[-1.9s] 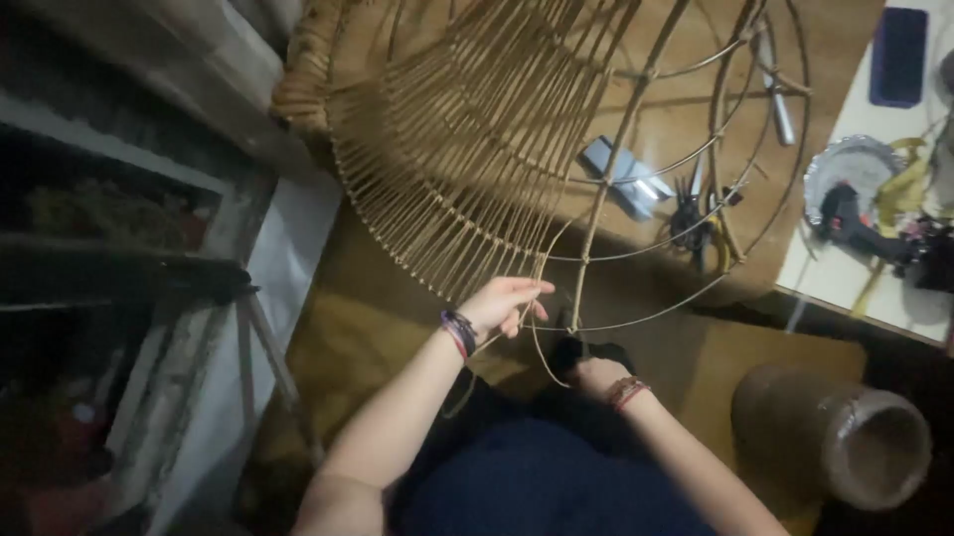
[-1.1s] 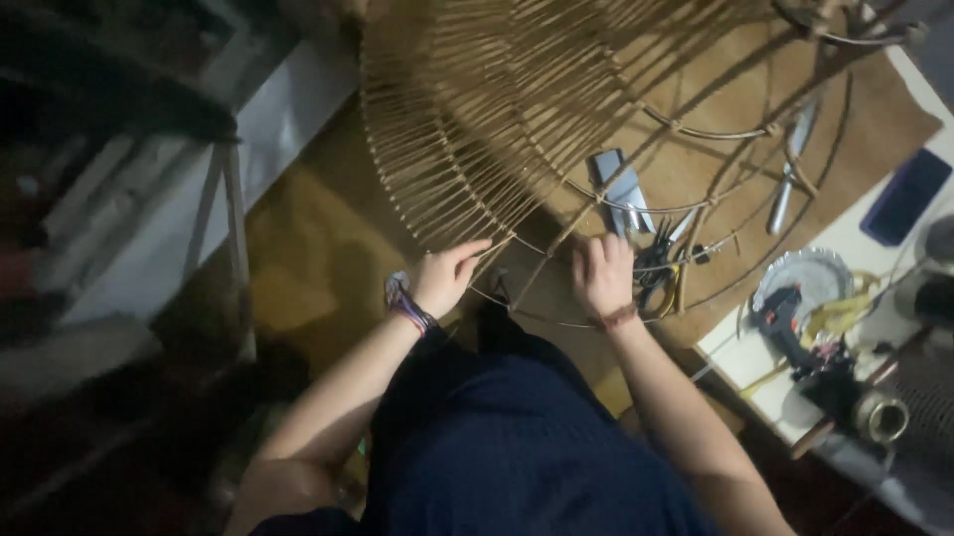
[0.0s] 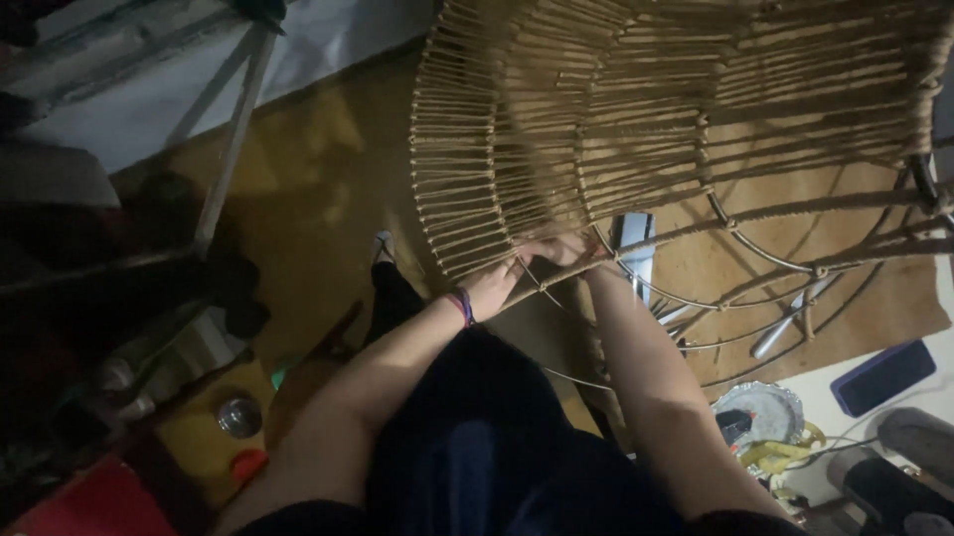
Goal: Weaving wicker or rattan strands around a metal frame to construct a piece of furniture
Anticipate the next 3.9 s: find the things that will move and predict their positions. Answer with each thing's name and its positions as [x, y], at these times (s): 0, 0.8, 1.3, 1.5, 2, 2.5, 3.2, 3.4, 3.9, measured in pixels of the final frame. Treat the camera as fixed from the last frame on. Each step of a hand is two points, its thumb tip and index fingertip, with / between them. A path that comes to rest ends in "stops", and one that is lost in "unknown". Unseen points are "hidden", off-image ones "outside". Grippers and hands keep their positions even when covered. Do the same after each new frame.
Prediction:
loose tan wicker strand: [529, 275] [601, 259] [591, 280] [563, 295] [443, 332] [474, 328] [487, 344] [518, 337] [498, 314]
left hand: [517, 274]/[529, 254] [621, 221]/[633, 223] [572, 275]/[562, 284] [515, 304]/[509, 305] [526, 286]/[531, 304] [510, 291]/[506, 301] [506, 287]/[504, 306] [490, 295]/[494, 269] [493, 300]/[491, 278]
right hand: [506, 247]/[516, 261] [638, 205]/[649, 198] [640, 271]/[630, 264] [659, 265]/[640, 274] [419, 348]/[414, 355] [478, 342]/[463, 345] [436, 343]/[446, 352] [613, 368]/[605, 343] [592, 318]/[586, 293]

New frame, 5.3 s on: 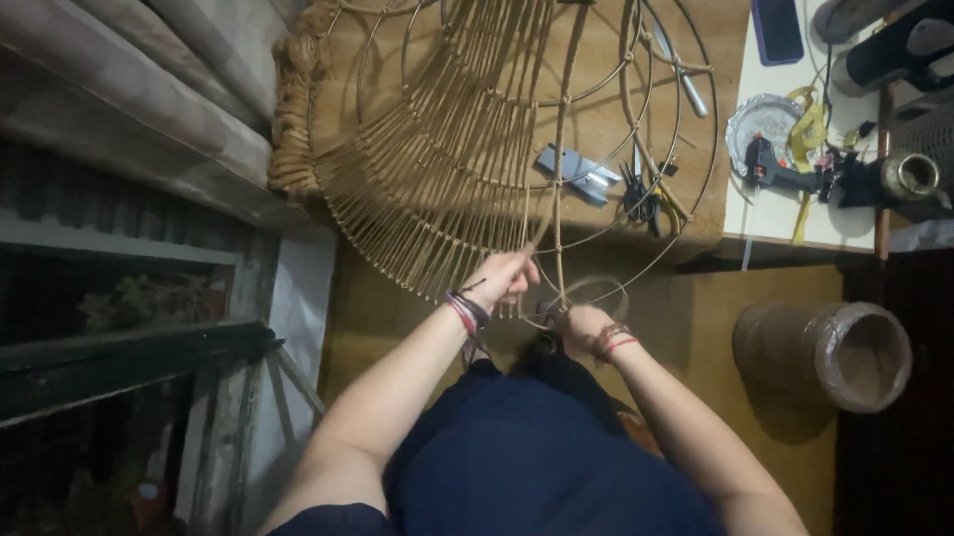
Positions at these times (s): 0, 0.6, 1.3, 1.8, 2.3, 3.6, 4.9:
loose tan wicker strand: [558, 295] [548, 324] [574, 314] [556, 248] [558, 209] [558, 99] [543, 247]
left hand: [529, 246]/[540, 275] [542, 288]/[519, 279] [520, 258]/[526, 223] [561, 234]/[549, 220] [559, 91]/[543, 80] [551, 86]/[557, 83] [536, 219]/[541, 227]
right hand: [567, 344]/[576, 341] [566, 245]/[539, 252] [597, 216]/[578, 213] [528, 177]/[532, 183] [535, 79]/[546, 86] [582, 81]/[567, 101] [573, 254]/[569, 232]

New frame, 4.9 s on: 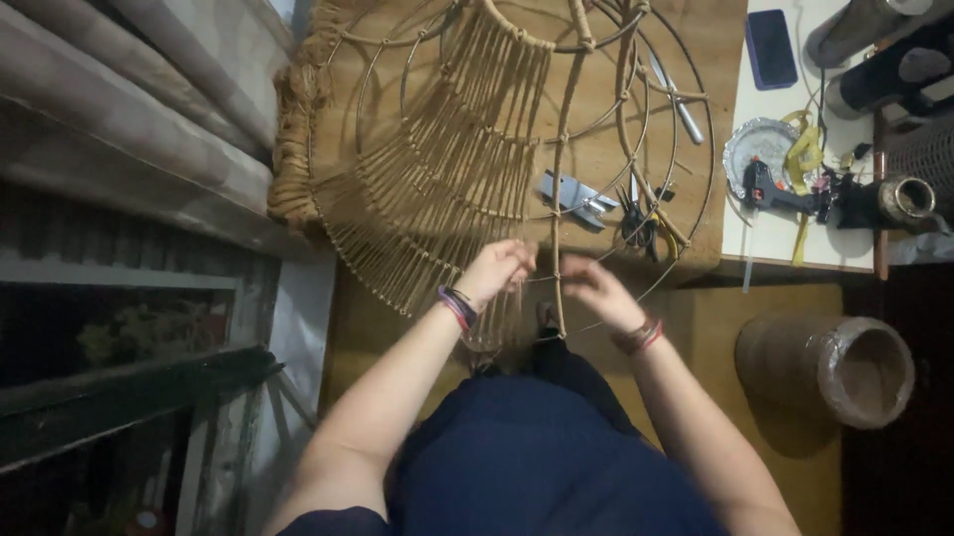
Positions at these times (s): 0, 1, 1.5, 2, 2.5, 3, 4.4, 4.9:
loose tan wicker strand: [537, 280] [595, 265] [598, 291] [569, 325] [551, 298] [550, 308] [550, 284] [610, 230]
left hand: [529, 253]/[534, 261] [524, 241]/[534, 265] [532, 250]/[523, 262] [545, 262]/[527, 278] [545, 261]/[526, 267] [542, 255]/[513, 270] [531, 250]/[515, 225] [529, 244]/[537, 193]
right hand: [567, 287]/[562, 264] [580, 329]/[587, 328] [607, 147]/[595, 164] [573, 249]/[558, 239] [577, 266]/[560, 258] [589, 228]/[557, 234] [602, 212]/[570, 208] [625, 120]/[593, 102]

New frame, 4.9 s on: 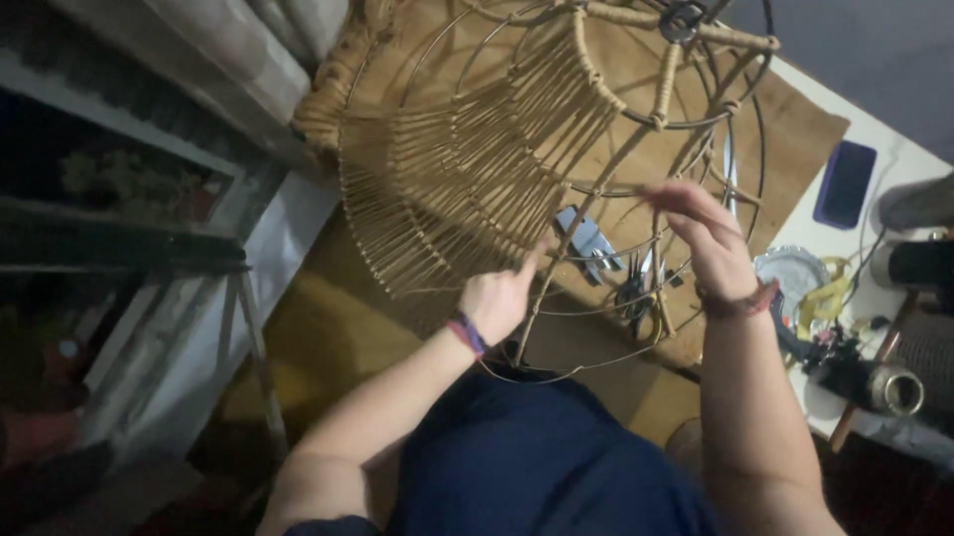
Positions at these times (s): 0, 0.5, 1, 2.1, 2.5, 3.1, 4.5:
loose tan wicker strand: [596, 310] [598, 192] [512, 280] [558, 308] [561, 323] [537, 322] [543, 342]
left hand: [517, 282]/[546, 238] [584, 247]/[583, 217] [649, 79]/[639, 79] [613, 200]/[612, 189] [539, 291]/[529, 288] [551, 278]/[539, 304] [544, 270]/[553, 301]
right hand: [658, 217]/[638, 182] [601, 203]/[565, 172] [636, 165]/[640, 80] [582, 205]/[616, 153] [649, 210]/[623, 192] [543, 333]/[544, 325] [555, 359]/[555, 357]

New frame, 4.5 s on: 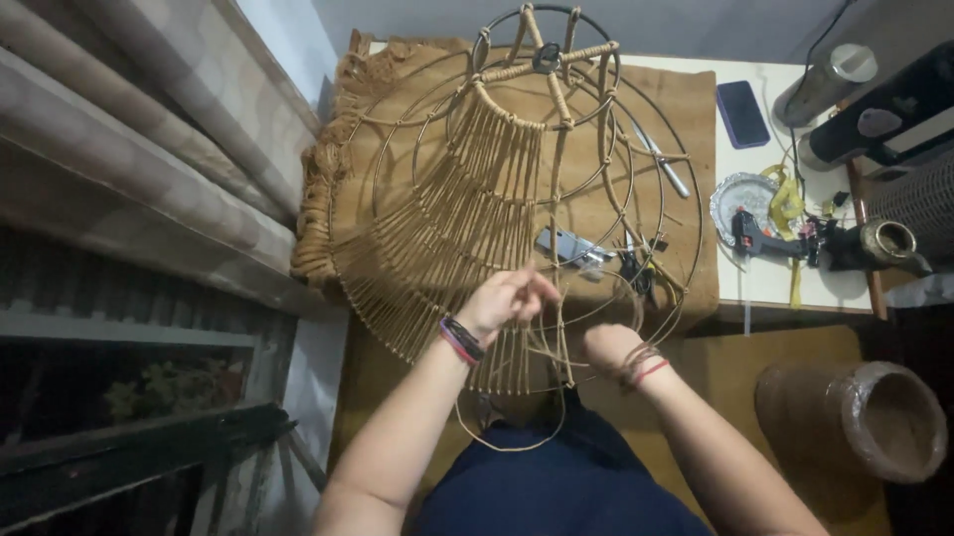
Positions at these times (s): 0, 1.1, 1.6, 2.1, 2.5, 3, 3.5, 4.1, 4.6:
loose tan wicker strand: [566, 335] [558, 344] [568, 353] [568, 365] [571, 354] [525, 328] [471, 286] [548, 202] [579, 279]
left hand: [534, 271]/[554, 292] [538, 299]/[526, 285] [539, 295]/[524, 284] [540, 288]/[523, 252] [532, 259]/[541, 211] [539, 213]/[547, 190] [554, 99]/[536, 136] [545, 242]/[543, 261] [546, 265]/[560, 262]
right hand: [586, 351]/[585, 350] [568, 305]/[553, 279] [579, 273]/[559, 282] [610, 265]/[576, 249] [591, 357]/[590, 331] [543, 162]/[551, 166] [533, 118]/[538, 120] [556, 178]/[559, 185] [620, 231]/[616, 265]

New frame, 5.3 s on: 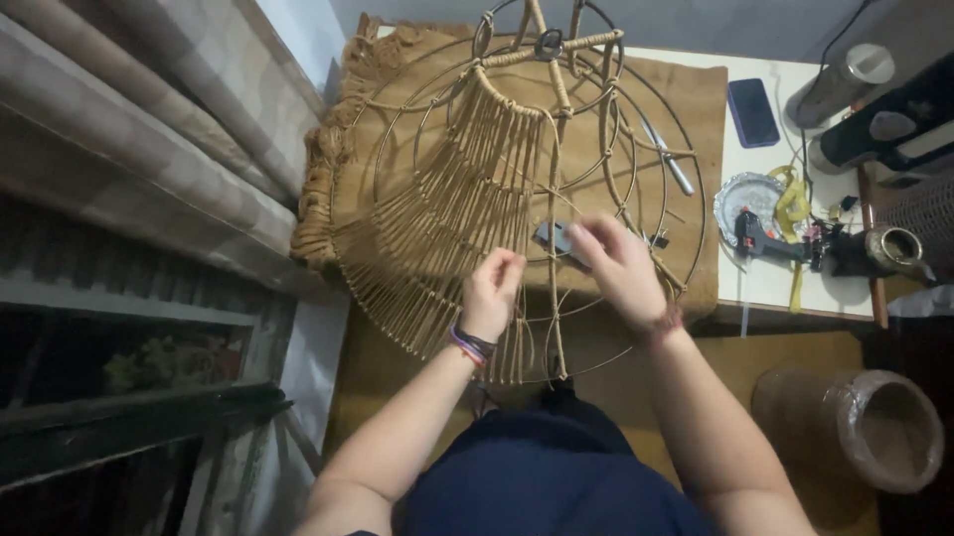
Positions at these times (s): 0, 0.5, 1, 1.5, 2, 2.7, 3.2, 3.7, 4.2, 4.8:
loose tan wicker strand: [563, 208] [553, 322] [551, 331] [541, 312] [550, 316] [558, 300] [556, 311] [568, 315] [533, 237] [534, 220]
black-handled scissors: [630, 258] [630, 258] [630, 258] [630, 258] [630, 258] [630, 258] [630, 258] [630, 258] [630, 251] [629, 205]
yellow-handled pliers: [656, 265] [656, 265] [656, 265] [656, 265] [656, 265] [656, 265] [656, 265] [656, 265] [657, 257] [658, 208]
left hand: [520, 262]/[524, 265] [544, 258]/[548, 273] [541, 277]/[539, 289] [546, 286]/[538, 282] [541, 295]/[521, 278] [530, 276]/[535, 286] [537, 300]/[528, 283] [537, 287]/[526, 277] [539, 247]/[532, 238] [548, 238]/[530, 236]
right hand: [569, 231]/[565, 235] [585, 349]/[587, 354] [579, 337]/[579, 334] [578, 292]/[565, 285] [585, 294]/[562, 268] [574, 327]/[571, 329] [589, 307]/[575, 284] [625, 331]/[620, 319] [617, 290]/[641, 264] [619, 245]/[632, 217]

